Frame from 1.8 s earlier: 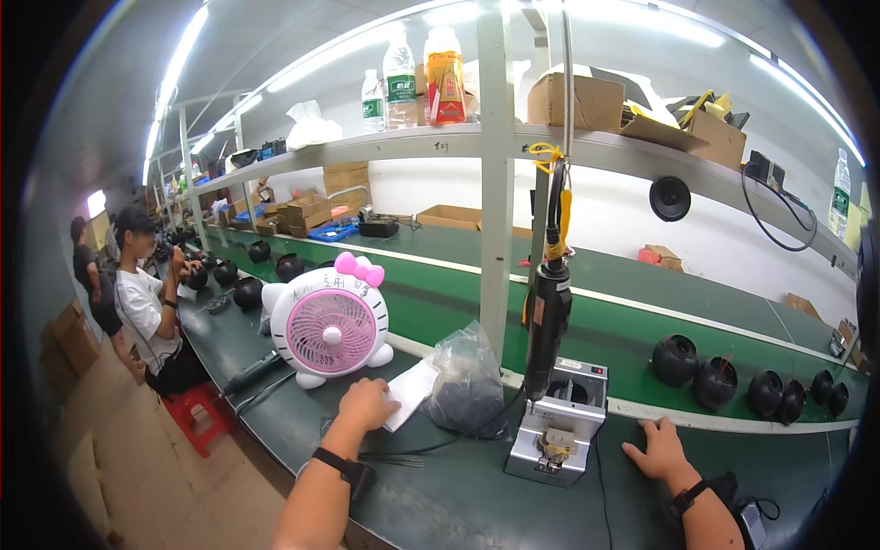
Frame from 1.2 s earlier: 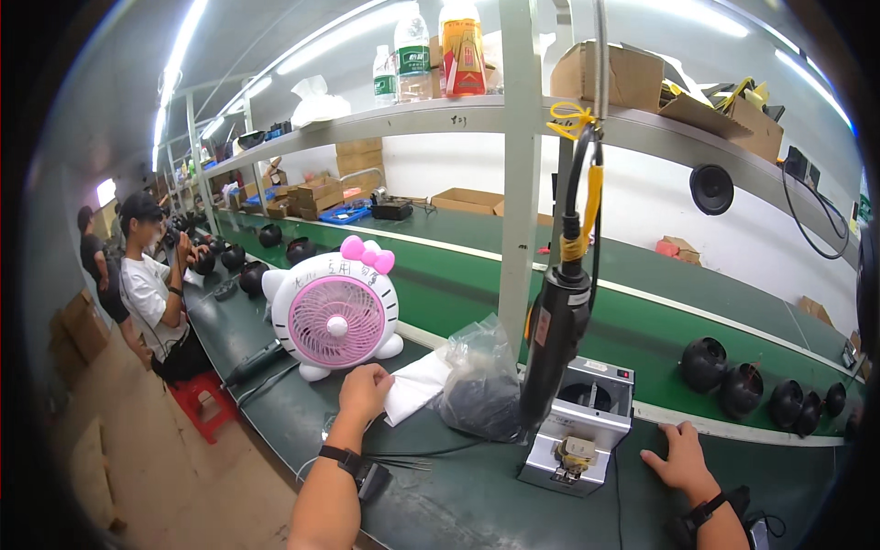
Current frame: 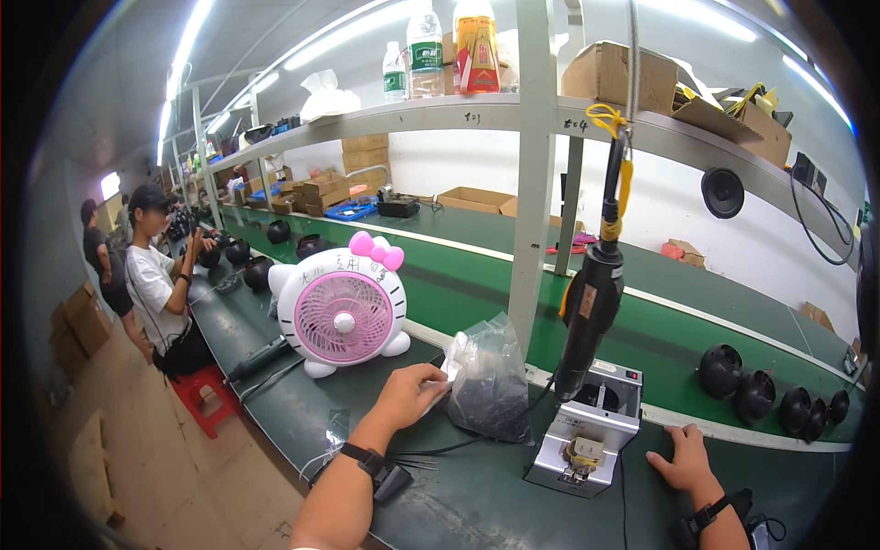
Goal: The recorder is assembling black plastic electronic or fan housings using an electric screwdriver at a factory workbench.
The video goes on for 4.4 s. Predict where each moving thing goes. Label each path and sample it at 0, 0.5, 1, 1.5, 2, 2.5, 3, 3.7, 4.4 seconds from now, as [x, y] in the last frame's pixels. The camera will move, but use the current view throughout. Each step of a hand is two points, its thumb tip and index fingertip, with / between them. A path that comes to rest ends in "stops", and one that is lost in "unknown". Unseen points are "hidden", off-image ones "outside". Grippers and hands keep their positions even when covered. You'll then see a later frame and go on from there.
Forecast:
white paper tissue: [448, 368] [423, 355] [414, 359] [426, 352] [410, 331] [430, 371] [433, 351] [427, 355] [390, 400]
smartphone in a purple patterned case: hidden [440, 375] [440, 375] [440, 375] [440, 375] [446, 374] [449, 374] [446, 380] [425, 384]
left hand: [443, 386]/[442, 381] [386, 345]/[384, 347] [425, 381]/[402, 370] [447, 383]/[417, 366] [380, 341]/[381, 324] [420, 379]/[415, 367] [442, 388]/[413, 370] [433, 392]/[408, 370] [416, 365]/[416, 372]

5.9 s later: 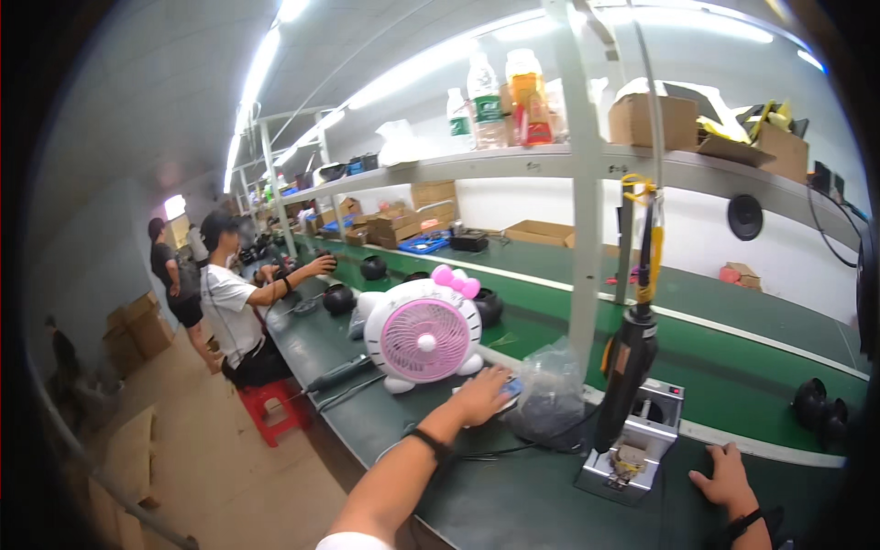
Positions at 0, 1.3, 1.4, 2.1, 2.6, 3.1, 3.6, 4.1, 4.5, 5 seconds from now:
left hand: [506, 399]/[508, 374] [447, 493]/[439, 489] [491, 511]/[482, 492] [634, 474]/[617, 447] [651, 489]/[624, 456] [647, 489]/[619, 461] [648, 513]/[622, 466] [643, 532]/[619, 478] [646, 542]/[627, 483] [636, 498]/[615, 451]
right hand: [694, 481]/[713, 451] [689, 483]/[707, 450] [691, 482]/[711, 450] [677, 372]/[676, 369] [640, 391]/[651, 377] [640, 392]/[653, 377] [643, 391]/[655, 379] [655, 399]/[664, 381] [652, 400]/[664, 377] [642, 400]/[655, 377]

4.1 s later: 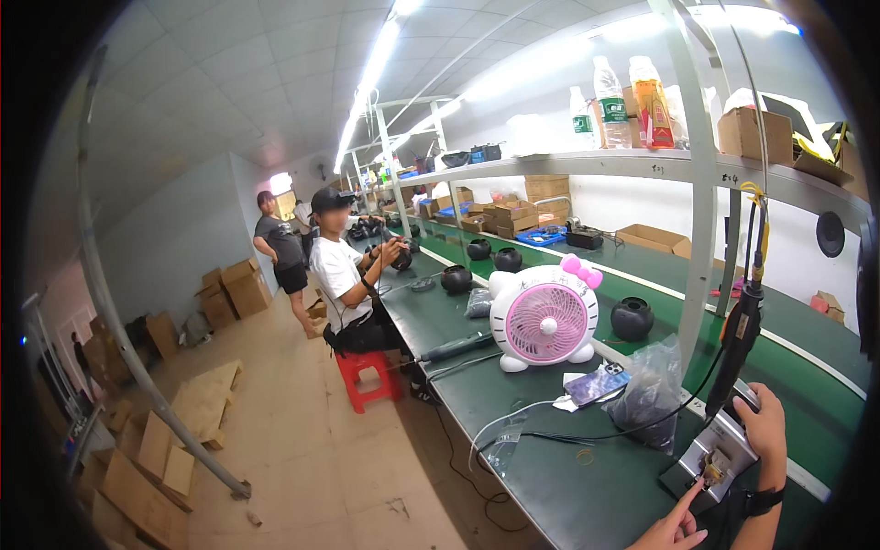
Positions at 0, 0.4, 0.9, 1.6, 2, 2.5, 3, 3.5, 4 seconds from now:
left hand: [699, 539]/[694, 479] [698, 549]/[700, 485] [706, 499]/[701, 446] [705, 476]/[696, 448] [702, 489]/[699, 455] [696, 503]/[684, 462] [700, 483]/[705, 459] [704, 489]/[698, 458] [709, 506]/[705, 479]
right hand: [739, 406]/[749, 391] [737, 406]/[750, 386] [729, 405]/[743, 386] [716, 404]/[732, 387] [723, 405]/[742, 389] [720, 406]/[740, 388] [734, 410]/[748, 389] stops

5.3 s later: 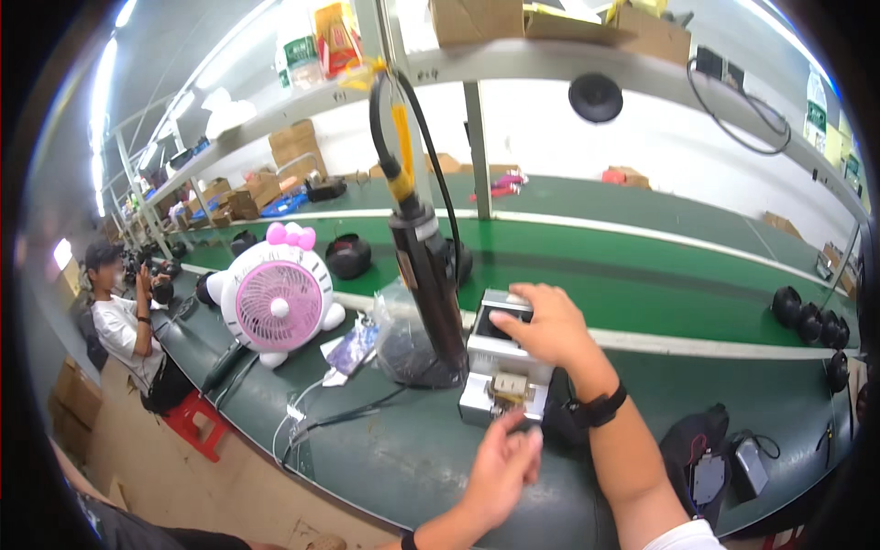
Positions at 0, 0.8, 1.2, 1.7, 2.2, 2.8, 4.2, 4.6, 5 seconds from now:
round black plastic housing: [349, 256] [349, 256] [349, 256] [349, 256] [349, 256] [349, 256] [325, 324] [461, 484] [537, 497]
left hand: [531, 444]/[528, 426] [524, 491]/[533, 484] [505, 468]/[478, 428] [526, 445]/[491, 407] [522, 442]/[494, 408] [415, 506]/[443, 470] [322, 332]/[284, 280] [416, 495]/[448, 433] [496, 532]/[542, 484]
right hand: [495, 320]/[514, 293] [570, 324]/[564, 326] [568, 330]/[560, 331] unknown

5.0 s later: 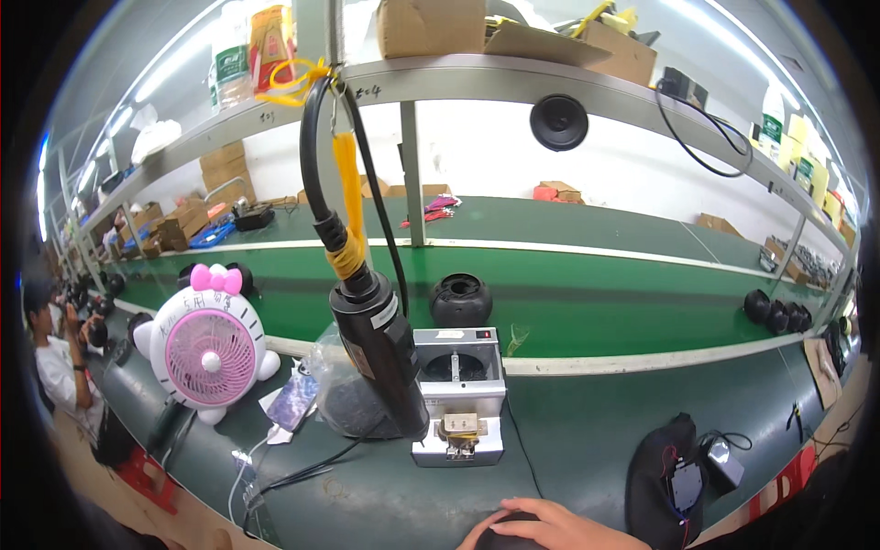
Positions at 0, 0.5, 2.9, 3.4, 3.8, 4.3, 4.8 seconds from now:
round black plastic housing: [512, 535] [547, 515] hidden hidden hidden [510, 508] [538, 511]
black electric screwdriver with an orange trigger: [378, 351] [378, 351] [378, 351] [378, 351] [378, 351] [378, 351] [231, 416]
left hand: outside/[514, 521] outside/[514, 519] outside/[525, 506] outside/[528, 516] [557, 549]/[537, 499] [464, 536]/[414, 507] [283, 430]/[276, 389]
right hand: outside/[506, 530] outside/[543, 479] unknown

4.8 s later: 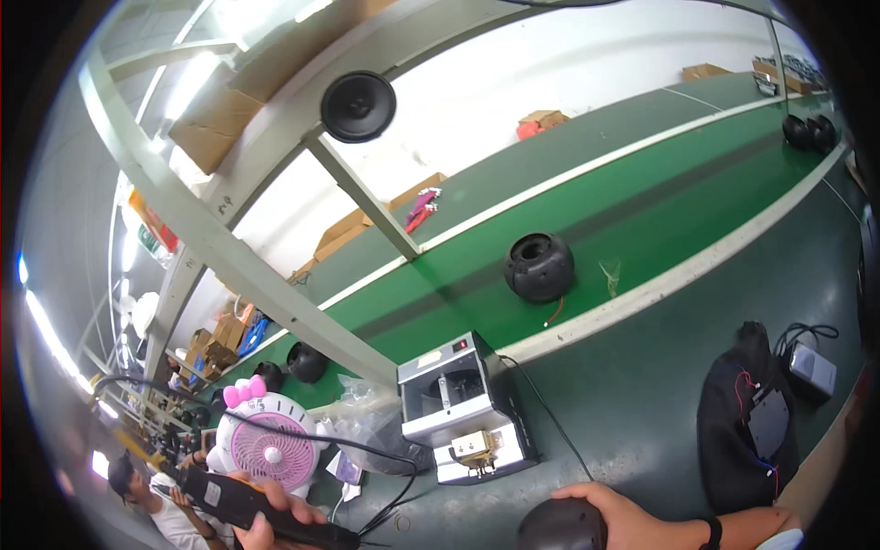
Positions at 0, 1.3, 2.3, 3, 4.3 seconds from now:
round black plastic housing: [561, 529] [553, 548] [557, 542] [546, 539] [549, 542]
black electric screwdriver with an orange trigger: [254, 506] [299, 544] outside outside outside
left hand: [240, 519]/[255, 484] outside/[293, 505] outside/[352, 547] outside outside
right hand: outside/[561, 496] outside/[551, 502] outside/[552, 498] outside/[551, 500] outside/[539, 510]

